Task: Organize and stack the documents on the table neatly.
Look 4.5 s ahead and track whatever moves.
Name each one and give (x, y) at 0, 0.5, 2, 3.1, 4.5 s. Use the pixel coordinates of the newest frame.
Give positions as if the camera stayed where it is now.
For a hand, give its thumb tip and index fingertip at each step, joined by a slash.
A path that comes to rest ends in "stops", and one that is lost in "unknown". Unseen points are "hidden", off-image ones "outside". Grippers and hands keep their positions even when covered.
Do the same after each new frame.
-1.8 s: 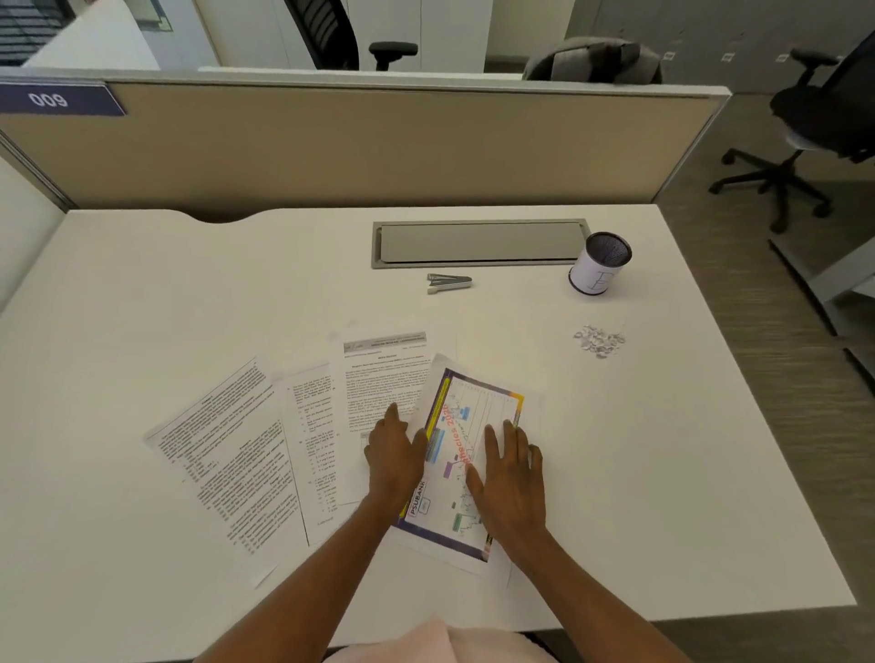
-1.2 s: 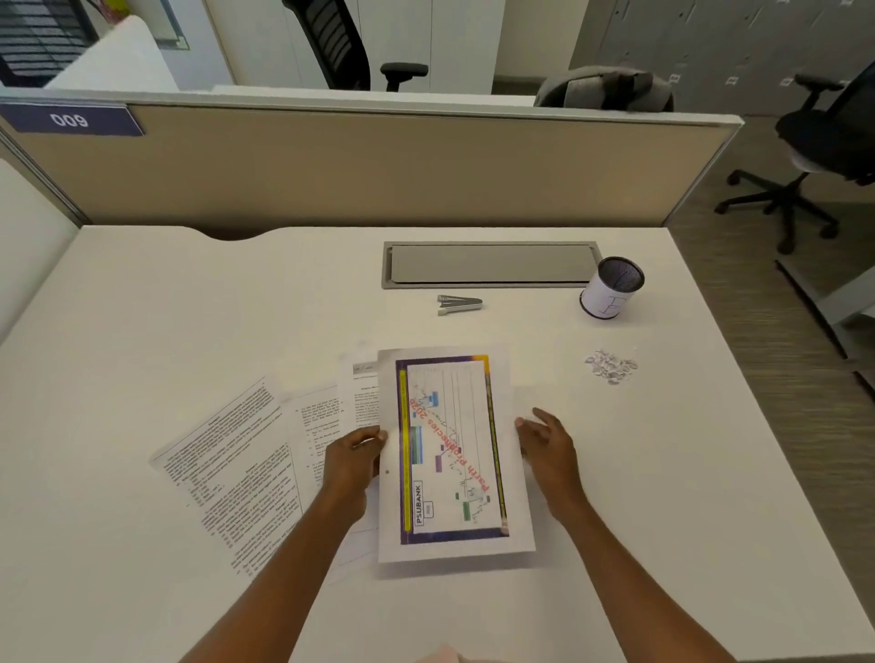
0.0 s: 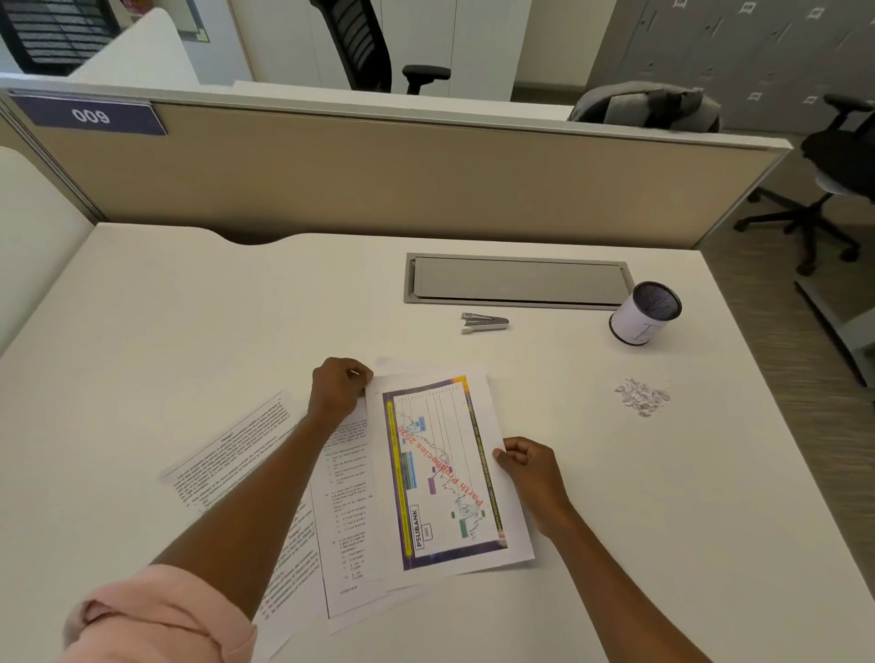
sheet with colorful purple-bordered print: (444, 472) (438, 475) (495, 520) (522, 496) hidden
two-column printed sheet: (349, 506) (349, 506) (371, 535) (471, 546) (499, 579)
left hand: (360, 379)/(369, 380) (367, 386)/(370, 385) (312, 443)/(302, 422) (345, 335)/(351, 338) (412, 441)/(411, 432)
right hand: (497, 450)/(492, 451) (492, 457)/(494, 452) (540, 520)/(531, 520) (544, 494)/(535, 489) (536, 490)/(501, 500)

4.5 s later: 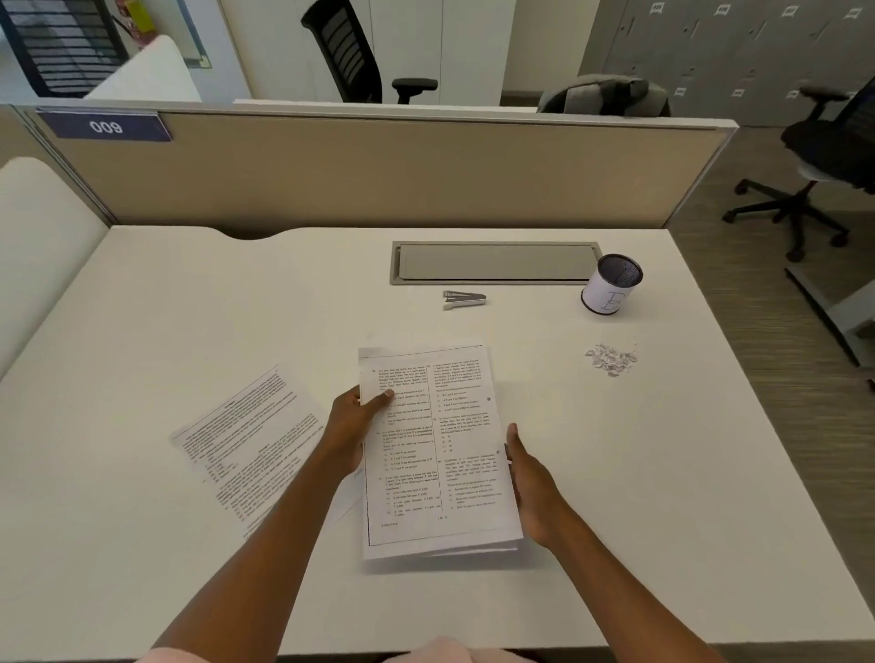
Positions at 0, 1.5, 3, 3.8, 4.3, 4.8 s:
sheet with dense text paragraphs: (260, 455) (267, 447) (451, 445) (487, 439) (492, 438) (524, 433)
printed sheet with a table: (415, 360) (415, 360) (415, 360) (396, 403) (401, 408) (364, 380)
left hand: (393, 395)/(393, 389) (197, 396)/(200, 401) (396, 370)/(399, 369) (376, 339)/(360, 333) (379, 340)/(382, 336) (350, 291)/(357, 291)
right hand: (503, 430)/(474, 443) (485, 455)/(483, 446) (523, 439)/(489, 449) (530, 467)/(525, 457) (534, 466)/(529, 455) (559, 459)/(556, 448)

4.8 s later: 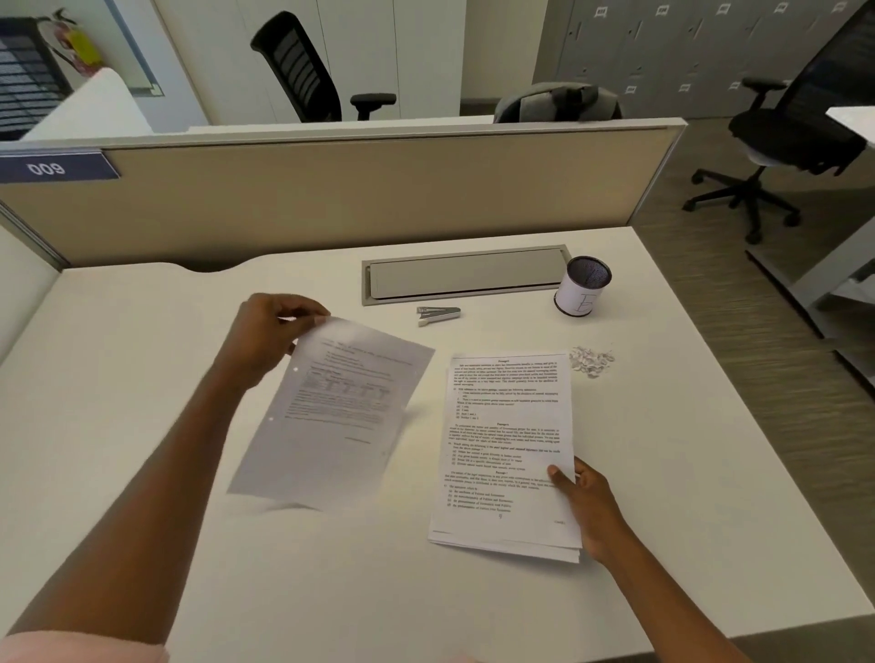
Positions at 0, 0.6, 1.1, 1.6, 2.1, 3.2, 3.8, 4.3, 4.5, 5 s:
sheet with dense text paragraphs: (509, 448) (469, 490) hidden hidden hidden hidden hidden hidden hidden hidden
printed sheet with a table: (342, 410) (389, 398) (428, 448) (425, 456) (431, 412) (384, 371) (450, 417) (456, 435) (462, 438) (463, 439)
left hand: (317, 320)/(325, 320) (353, 296)/(359, 296) (371, 355)/(372, 353) (382, 409)/(399, 411) (384, 386)/(399, 377) (376, 402)/(368, 384) (342, 410)/(359, 393) (389, 430)/(394, 410) (398, 438)/(402, 418) (399, 429)/(400, 424)
right hand: (547, 469)/(543, 458) (490, 451)/(484, 439) (482, 467)/(474, 452) (478, 462)/(468, 450) (479, 424)/(473, 411) (469, 445)/(466, 436) (513, 441)/(516, 427) (514, 454)/(518, 441) (518, 459)/(525, 439) (526, 453)/(531, 435)

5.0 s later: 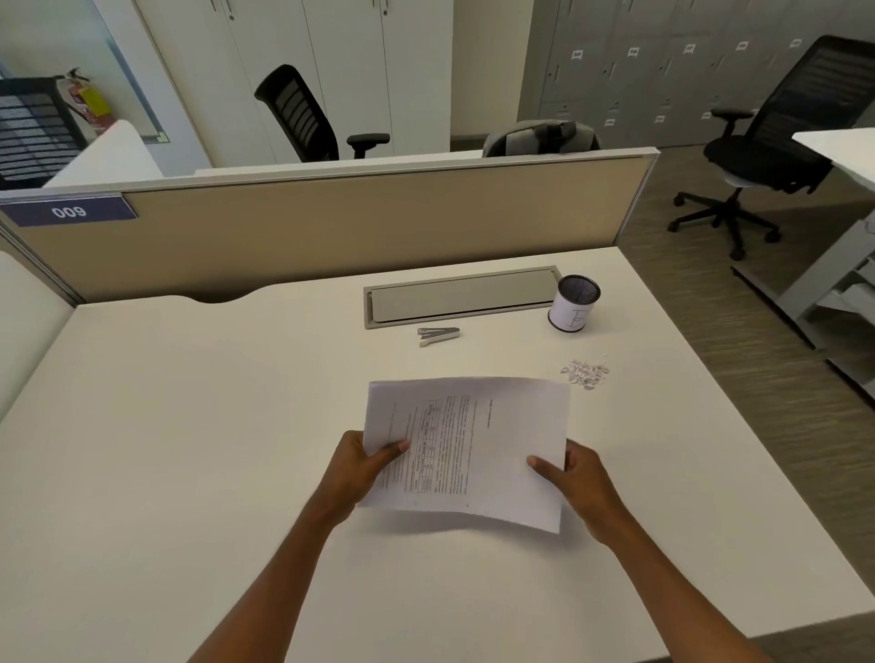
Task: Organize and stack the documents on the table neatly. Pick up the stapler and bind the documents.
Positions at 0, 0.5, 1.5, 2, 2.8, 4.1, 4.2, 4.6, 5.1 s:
printed sheet with a table: (468, 448) (459, 446) (446, 480) (439, 450) (438, 434) (459, 496) (457, 501) (463, 506) (462, 511)
small silver stapler: (439, 335) (439, 335) (439, 335) (439, 335) (433, 309) (484, 389) (483, 391) (483, 396) (492, 393)
left hand: (406, 441)/(407, 438) (409, 421)/(406, 429) (384, 407)/(392, 411) (385, 390)/(390, 394) (398, 373)/(399, 381) (437, 410)/(445, 416) (439, 412)/(450, 416) (454, 414)/(452, 425) (454, 414)/(446, 414)
right hand: (529, 460)/(533, 443) (467, 419)/(490, 345) (477, 440)/(475, 435) (447, 350)/(452, 330) (434, 314)/(431, 309) (472, 407)/(471, 385) (474, 408)/(473, 388) (474, 409)/(476, 391) (480, 396)/(485, 388)

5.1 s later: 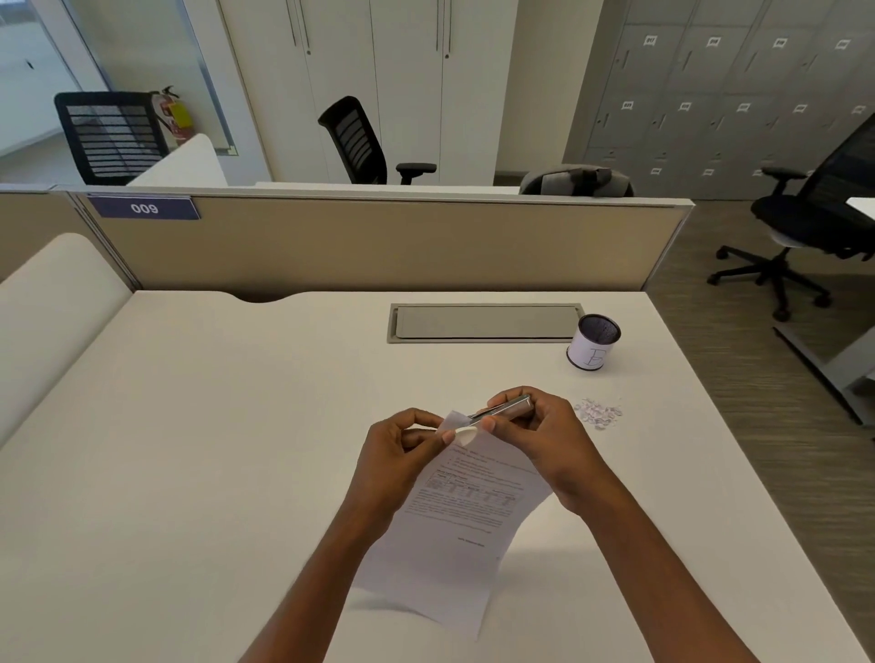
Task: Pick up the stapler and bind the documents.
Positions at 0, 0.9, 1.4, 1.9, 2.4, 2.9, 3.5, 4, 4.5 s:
small silver stapler: (494, 414) (489, 412) (493, 411) (499, 411) (500, 410) (499, 410) (499, 409) (502, 411) (512, 400)
right hand: (482, 415)/(488, 409) (474, 417)/(475, 403) (469, 413)/(470, 412) (474, 412)/(477, 414) (475, 410)/(478, 412) (473, 410)/(478, 412) (473, 410)/(478, 413) (478, 409)/(478, 414) (494, 393)/(488, 398)

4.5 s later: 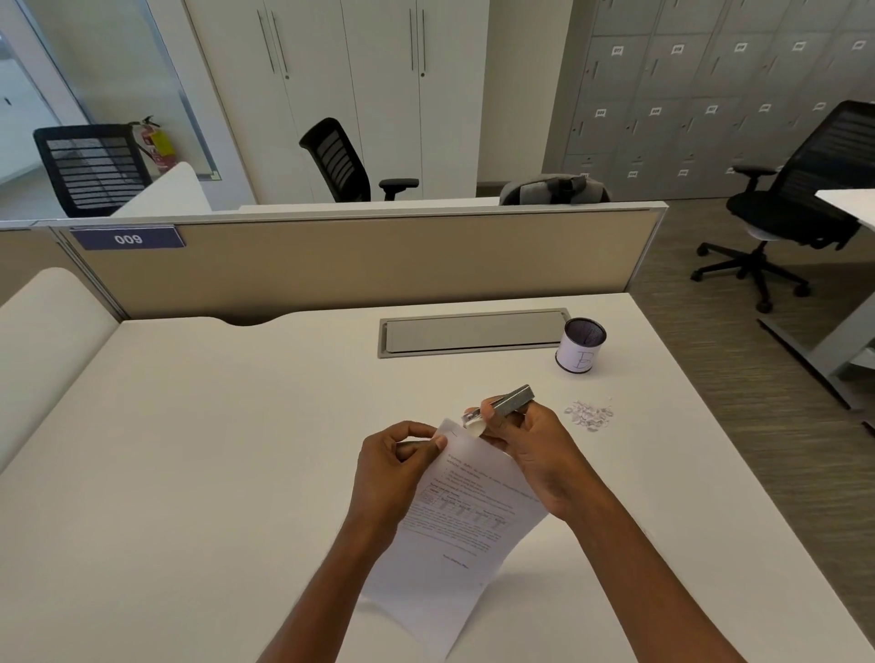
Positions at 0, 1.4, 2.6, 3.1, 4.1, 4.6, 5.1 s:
printed sheet with a table: (448, 536) (394, 511) (387, 471) (415, 472) (400, 426) (436, 441) (461, 452)
small silver stapler: (500, 407) (453, 371) (441, 366) (441, 366) hidden hidden hidden
left hand: (441, 436)/(441, 437) (372, 427)/(380, 431) (342, 406)/(346, 412) (330, 398)/(344, 402) unknown
right hand: (482, 402)/(477, 407) (453, 377)/(451, 373) (469, 374)/(442, 397) (467, 464)/(456, 456) (358, 541)/(352, 478) unknown

